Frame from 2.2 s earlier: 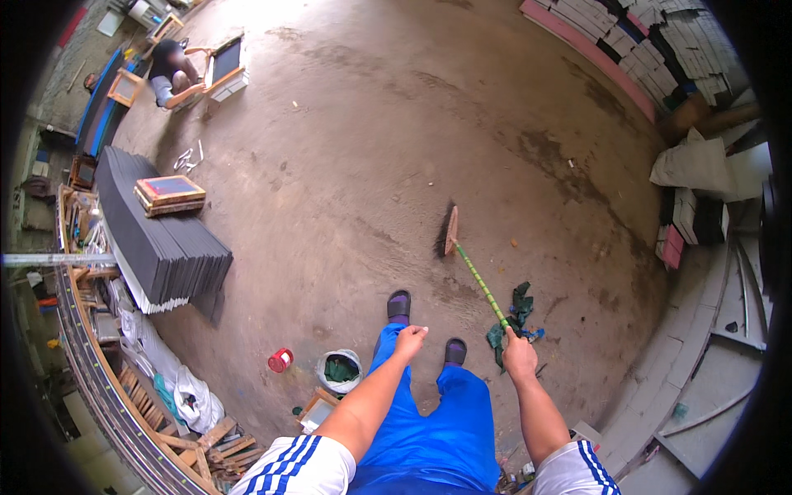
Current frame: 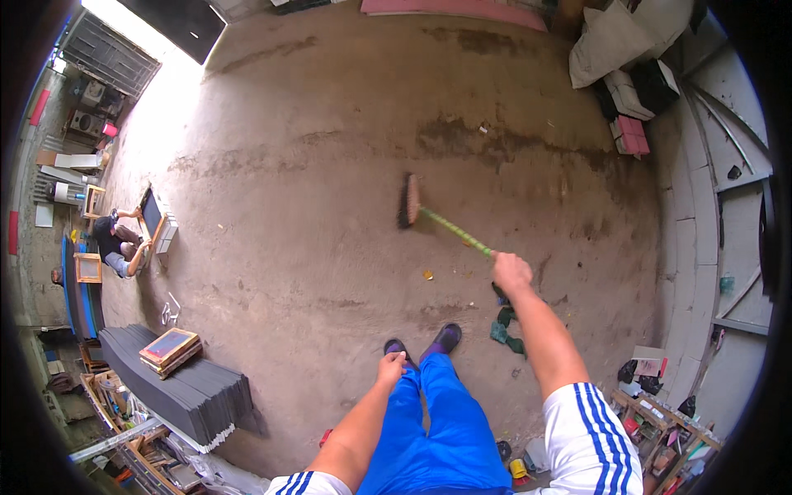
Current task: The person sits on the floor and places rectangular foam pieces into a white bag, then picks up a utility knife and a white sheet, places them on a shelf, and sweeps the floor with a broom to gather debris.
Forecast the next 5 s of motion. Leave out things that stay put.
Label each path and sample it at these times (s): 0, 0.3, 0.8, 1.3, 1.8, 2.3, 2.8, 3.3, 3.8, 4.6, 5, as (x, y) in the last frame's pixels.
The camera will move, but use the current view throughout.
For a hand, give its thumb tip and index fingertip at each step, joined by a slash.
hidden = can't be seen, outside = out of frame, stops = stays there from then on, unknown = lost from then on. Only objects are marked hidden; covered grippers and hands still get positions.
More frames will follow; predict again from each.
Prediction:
broom with green handle: (443, 223) (459, 206) (460, 228) (500, 245) (443, 359) (441, 252) (414, 308) (471, 279) (491, 424) (552, 396) (553, 364)
left hand: (409, 350)/(409, 353) (421, 343)/(421, 347) (425, 330)/(420, 332) (428, 315)/(421, 314) (344, 278)/(340, 277) (333, 266)/(329, 264) (345, 269)/(343, 268) (350, 268)/(346, 268) (383, 305)/(377, 302) (456, 365)/(449, 358) (454, 376)/(447, 367)
right hand: (493, 272)/(486, 264) (519, 266)/(511, 252) (514, 268)/(517, 278) (502, 341)/(508, 342) (390, 391)/(391, 390) (405, 265)/(403, 264) (381, 292)/(380, 290) (416, 297)/(416, 298) (460, 413)/(457, 413) (522, 395)/(520, 395) (506, 392)/(508, 389)

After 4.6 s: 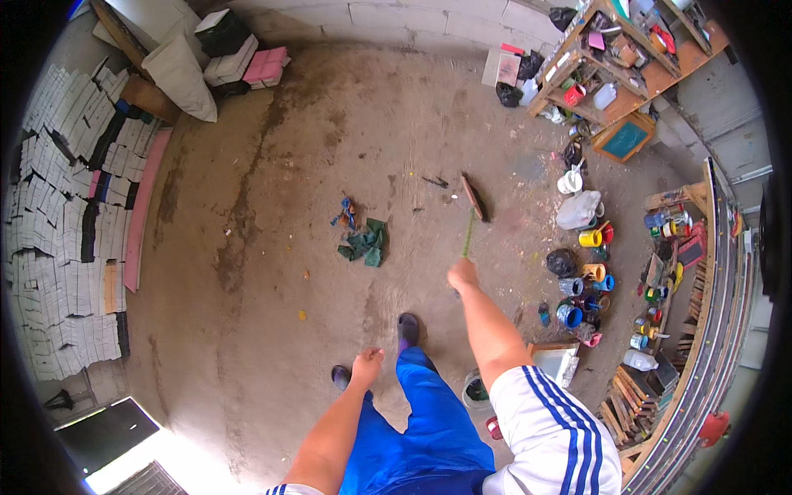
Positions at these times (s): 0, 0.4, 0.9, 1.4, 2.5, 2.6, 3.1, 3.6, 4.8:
broom with green handle: (469, 229) (413, 241) (386, 303) (393, 327) (381, 248) (417, 225) (442, 202) (466, 153) (416, 127)
left hand: (381, 351)/(380, 351) (394, 354)/(389, 354) (389, 385)/(384, 383) (381, 417)/(379, 417) (426, 327)/(424, 329) (435, 310)/(432, 313) (445, 289)/(445, 294) (417, 253)/(414, 260) (446, 182)/(443, 192)
right hand: (454, 269)/(457, 268) (429, 302)/(431, 295) (397, 353)/(399, 347) (385, 368)/(388, 367) (421, 305)/(421, 302) (452, 286)/(451, 278) (451, 255)/(452, 251) (488, 210)/(489, 206) (454, 160)/(452, 157)

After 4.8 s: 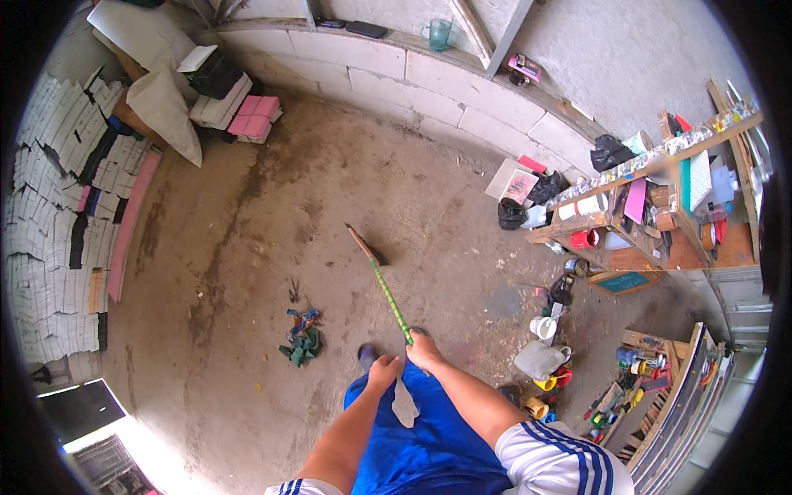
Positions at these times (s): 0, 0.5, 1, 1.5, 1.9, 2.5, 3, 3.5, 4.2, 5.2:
broom with green handle: (385, 288) (460, 200) (473, 191) (471, 196) (480, 192) (483, 189) (483, 201) (469, 219) (500, 250) (437, 239)
left hand: (397, 358)/(395, 358) (395, 326)/(392, 328) (391, 324)/(387, 328) (440, 293)/(434, 299) (438, 295)/(431, 300) (433, 312)/(427, 318) (427, 310)/(423, 316) (425, 323)/(419, 325) (428, 341)/(419, 341) (459, 270)/(454, 278)
right hand: (410, 344)/(413, 333) (479, 262)/(484, 248) (497, 241)/(498, 230) (495, 252)/(496, 242) (502, 246)/(503, 241) (506, 238)/(508, 230) (504, 252)/(504, 245) (499, 276)/(498, 263) (520, 317)/(523, 304) (503, 267)/(504, 267)

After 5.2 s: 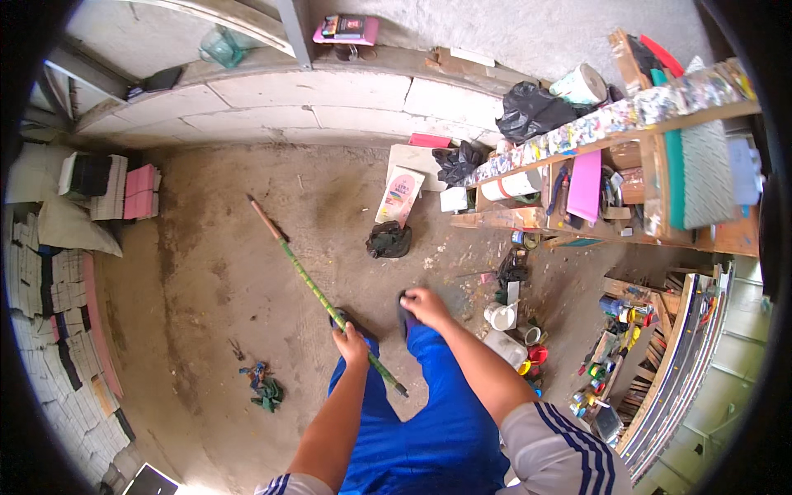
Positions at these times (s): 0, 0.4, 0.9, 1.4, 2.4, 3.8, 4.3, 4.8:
broom with green handle: (316, 291) (326, 265) (328, 262) (330, 269) (439, 272) (361, 254) (323, 343) (289, 370)
white sheet with pink print: (400, 196) (399, 190) (404, 182) (414, 179) stops
left hand: (350, 319)/(350, 326) (364, 299)/(364, 303) (369, 298)/(365, 302) (375, 312)/(379, 310) (401, 389)/(396, 387) (373, 356)/(372, 356) (352, 387)/(355, 385) (333, 413)/(338, 411)
right hand: (402, 301)/(408, 293) (405, 205)/(422, 199) (418, 182)/(417, 183) (367, 308)/(375, 308) (466, 334)/(471, 319) (397, 304)/(399, 284) (343, 376)/(350, 363) (322, 390)/(324, 379)

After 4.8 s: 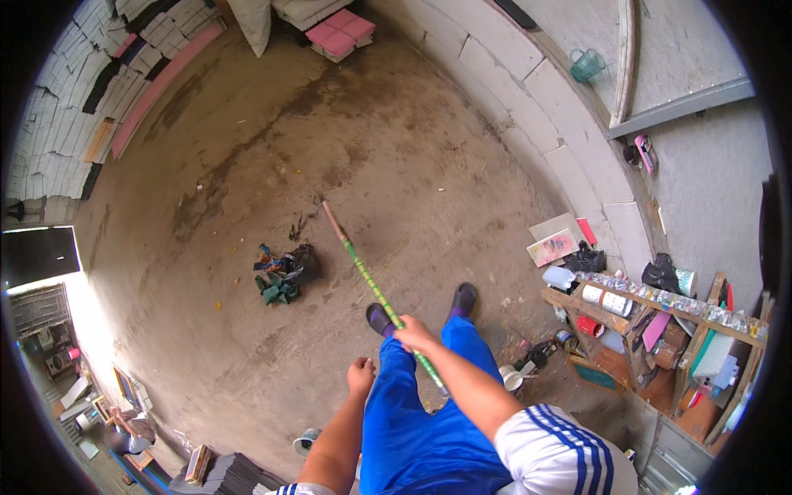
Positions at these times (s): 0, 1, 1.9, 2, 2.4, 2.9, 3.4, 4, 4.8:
broom with green handle: (377, 293) (486, 209) (481, 194) (450, 207) (432, 230) (376, 231) (334, 267) (372, 173) (351, 129)
left hand: (371, 358)/(371, 360) (457, 302)/(454, 306) (423, 331)/(423, 334) (418, 334)/(418, 336) (399, 332)/(399, 334) (383, 341)/(384, 342) (384, 322)/(386, 323) (402, 283)/(404, 288) (371, 216)/(375, 223)
right hand: (397, 334)/(400, 326) (499, 247)/(500, 236) (481, 228)/(481, 227) (462, 242)/(463, 238) (429, 276)/(435, 269) (389, 273)/(393, 266) (354, 303)/(357, 295) (382, 207)/(389, 198) (367, 157)/(372, 150)

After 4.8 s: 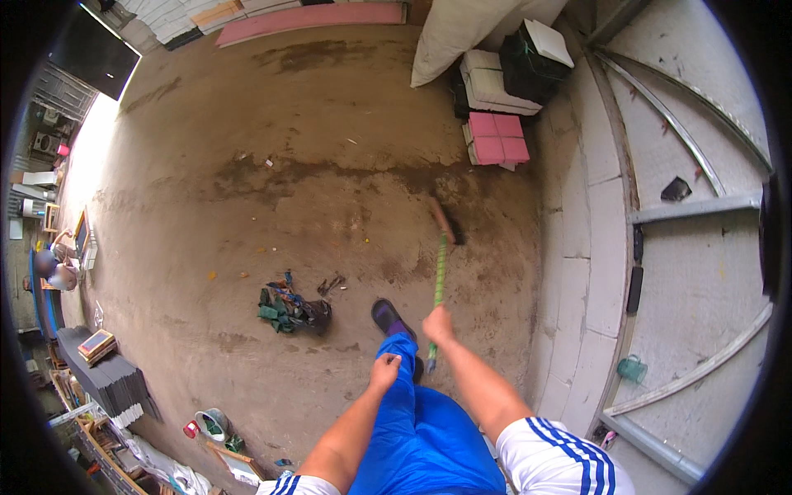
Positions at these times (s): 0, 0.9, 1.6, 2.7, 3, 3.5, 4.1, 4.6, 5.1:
broom with green handle: (441, 275) (388, 238) (392, 187) (390, 94) (343, 140) (348, 78) (326, 131) (301, 145) (306, 128)
left hand: (400, 356)/(398, 358) (410, 308)/(410, 314) (445, 237)/(446, 241) (415, 220)/(417, 226) (423, 213)/(426, 221) (423, 157)/(428, 164) (431, 173)/(436, 176) (427, 182)/(433, 186) (404, 151)/(411, 155)
right hand: (434, 315)/(441, 306) (413, 282)/(416, 267) (432, 216)/(429, 204) (414, 117)/(414, 109) (386, 156)/(381, 146) (396, 84)/(389, 78) (362, 131)/(351, 125) (335, 131)/(327, 130) (345, 117)/(335, 116)

